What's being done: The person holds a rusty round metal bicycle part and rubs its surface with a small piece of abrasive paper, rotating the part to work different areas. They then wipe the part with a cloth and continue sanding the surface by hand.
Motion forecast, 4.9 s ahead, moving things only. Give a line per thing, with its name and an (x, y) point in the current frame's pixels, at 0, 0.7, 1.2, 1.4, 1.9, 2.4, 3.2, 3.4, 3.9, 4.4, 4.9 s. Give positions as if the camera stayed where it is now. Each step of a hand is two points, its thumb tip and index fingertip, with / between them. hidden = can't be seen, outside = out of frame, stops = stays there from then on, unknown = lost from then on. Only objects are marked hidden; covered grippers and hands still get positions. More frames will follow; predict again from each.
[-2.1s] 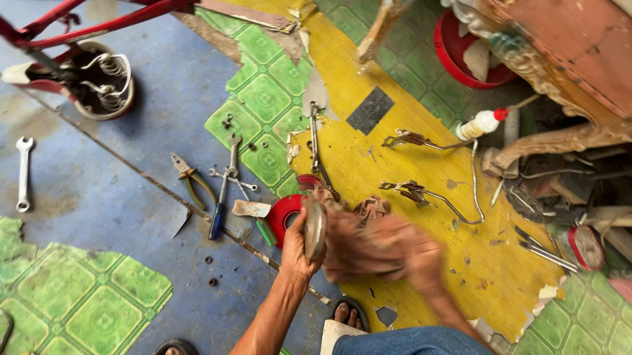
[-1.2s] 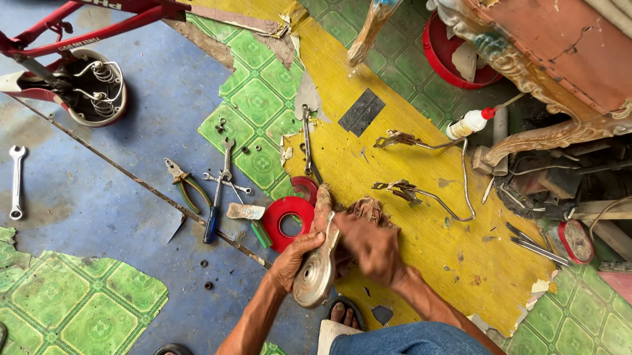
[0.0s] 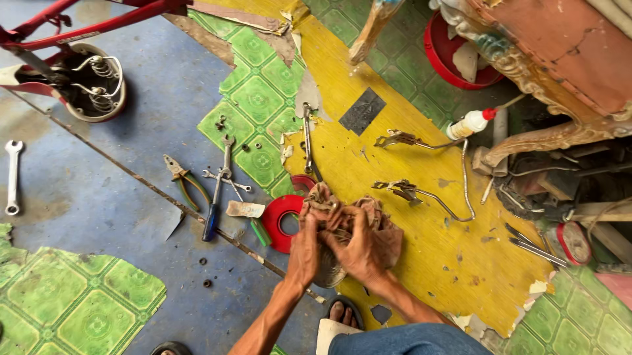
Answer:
round metal band brake cover: (329, 268) (341, 229) (331, 224) (328, 225) (334, 228) (342, 238) (338, 240) (328, 231) (304, 216) (327, 224) (349, 238)
dirty brown rag: (360, 222) (355, 227) (372, 227) (369, 225) (356, 218) (353, 223) (357, 222) (372, 228) (358, 223) (369, 231) (367, 242)
left hand: (307, 213)/(324, 215) (351, 244)/(346, 226) (340, 242)/(330, 218) (336, 247)/(324, 218) (336, 254)/(332, 220) (340, 262)/(339, 235) (350, 258)/(345, 238) (342, 249)/(334, 224) (298, 221)/(323, 214) (310, 211)/(336, 210) (319, 220)/(331, 229)
right hand: (320, 232)/(343, 208) (366, 204)/(354, 198) (341, 235)/(342, 232) (334, 240)/(334, 238) (356, 213)/(356, 209) (374, 199)/(368, 197) (381, 212)/(369, 214) (351, 241)/(349, 226) (317, 264)/(310, 249) (337, 232)/(343, 215) (370, 209)/(365, 227)

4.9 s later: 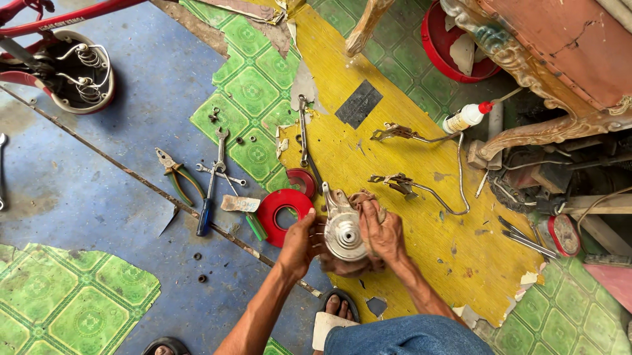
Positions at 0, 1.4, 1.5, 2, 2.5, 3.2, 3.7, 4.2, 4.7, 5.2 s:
round metal band brake cover: (345, 232) (350, 232) (363, 226) (286, 203) (116, 123) (207, 146) (274, 159) (278, 165) (312, 193) (321, 209)
dirty brown rag: (363, 237) (360, 258) (347, 256) (369, 253) (287, 306) stops
small piece of sandpaper: (240, 204) (240, 204) (240, 204) (240, 204) (239, 202) (276, 151) (310, 148) (319, 170) (326, 171) (331, 166)
left hand: (314, 214)/(326, 223) (312, 214)/(341, 221) (306, 207)/(336, 211) (266, 195)/(277, 184) (45, 95)/(78, 63) (141, 120)/(194, 104) (205, 131)/(271, 111) (208, 133)/(277, 118) (265, 138)/(311, 146) (290, 147)/(327, 158)
right hand: (366, 203)/(361, 221) (392, 202)/(365, 197) (405, 200)/(376, 197) (411, 207)/(411, 221) (244, 218)/(238, 195) (275, 145)/(266, 131) (313, 146)/(321, 136) (301, 166)/(316, 159) (305, 170)/(316, 162) (319, 165)/(330, 155)

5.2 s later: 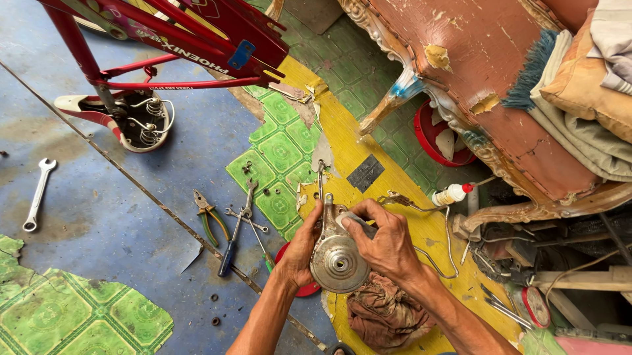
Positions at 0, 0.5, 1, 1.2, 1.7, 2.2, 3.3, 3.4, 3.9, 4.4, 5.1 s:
round metal band brake cover: (339, 260) (346, 268) (339, 271) (340, 272) (343, 273) (341, 287) (294, 213) (276, 204) (277, 201) (279, 207) (276, 209)
small piece of sandpaper: (354, 223) (359, 216) (355, 214) (355, 216) (366, 207) (353, 225) (334, 224) (328, 226) (324, 237) (326, 241) (325, 244)
left hand: (317, 202)/(346, 215) (328, 209)/(357, 222) (328, 210)/(352, 223) (328, 211)/(352, 226) (328, 211)/(357, 227) (329, 215)/(368, 252) (274, 231)/(282, 168) (229, 215)/(280, 166) (234, 196)/(287, 171) (239, 199)/(287, 182) (237, 205)/(287, 185)
right hand: (345, 220)/(354, 213) (345, 215)/(354, 216) (342, 221)/(348, 209) (341, 223)/(346, 217) (363, 205)/(368, 203) (351, 230)/(348, 221) (330, 225)/(329, 229) (326, 228)/(322, 231) (316, 238)/(322, 231) (317, 240)/(324, 238) (314, 244)/(319, 244)

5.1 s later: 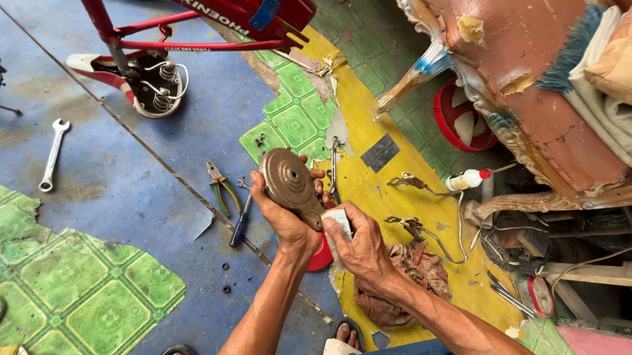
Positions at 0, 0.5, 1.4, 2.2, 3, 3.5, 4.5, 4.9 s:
round metal band brake cover: (290, 182) (292, 181) (298, 184) (313, 189) (339, 197) (335, 197) (331, 200) (322, 193)
small piece of sandpaper: (337, 221) (359, 201) (338, 212) (348, 212) (346, 218) (369, 198) (355, 213) (347, 221)
left hand: (252, 176)/(302, 158) (248, 174)/(308, 155) (257, 175)/(307, 156) (275, 173)/(325, 157) (319, 187)/(357, 190) (301, 175)/(344, 168) (297, 174)/(348, 166) (287, 167)/(336, 159)
right hand: (327, 220)/(332, 220) (354, 200)/(346, 207) (329, 220)/(338, 209) (347, 216)/(356, 214) (327, 218)/(348, 211) (361, 206)/(370, 198) (354, 213)/(364, 207) (347, 219)/(354, 217)

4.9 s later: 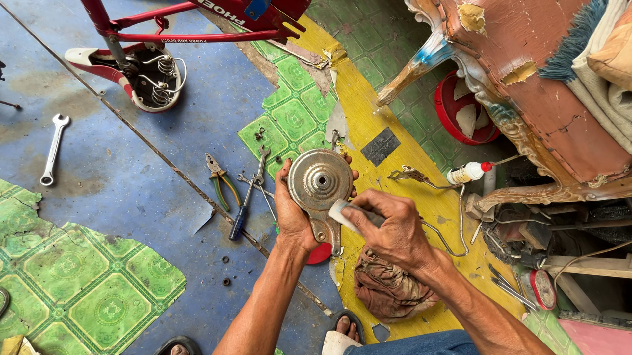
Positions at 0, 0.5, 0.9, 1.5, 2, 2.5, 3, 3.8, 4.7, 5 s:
round metal band brake cover: (321, 185) (311, 182) (310, 182) (304, 181) (306, 182) (307, 182) (306, 180) stops
small piece of sandpaper: (346, 213) (342, 213) (344, 214) (340, 217) (339, 214) (341, 213) (341, 216) (339, 222) (333, 224) (334, 227)
left hand: (286, 160)/(334, 151) (273, 167)/(322, 152) (269, 167)/(316, 149) (262, 165)/(314, 149) (261, 163)/(313, 149) (263, 163)/(312, 149) (267, 164)/(314, 150) (266, 163)/(318, 153) (269, 168)/(303, 153) (266, 168)/(300, 153)
right hand: (346, 211)/(353, 209) (337, 214)/(352, 219) (341, 214)/(348, 220) (337, 216)/(341, 220) (334, 212)/(337, 208) (333, 215)/(343, 220) (334, 214)/(346, 220) (333, 216)/(343, 221) (325, 222)/(339, 229) (326, 225)/(342, 233)

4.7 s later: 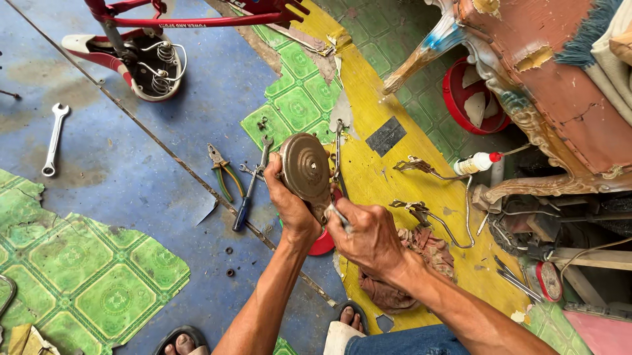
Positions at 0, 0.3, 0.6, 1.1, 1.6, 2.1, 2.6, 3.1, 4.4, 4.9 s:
round metal band brake cover: (306, 171) (305, 172) (308, 175) (307, 175) (306, 174) (310, 176) (310, 175) (319, 179) (319, 184) (321, 185)
left hand: (272, 158)/(307, 143) (268, 158)/(304, 143) (273, 160)/(308, 149) (273, 160)/(309, 152) (274, 161)/(309, 149) (274, 161)/(310, 153) (277, 160)/(317, 157) (287, 162)/(321, 156) (299, 155)/(320, 162) (314, 154)/(320, 165)

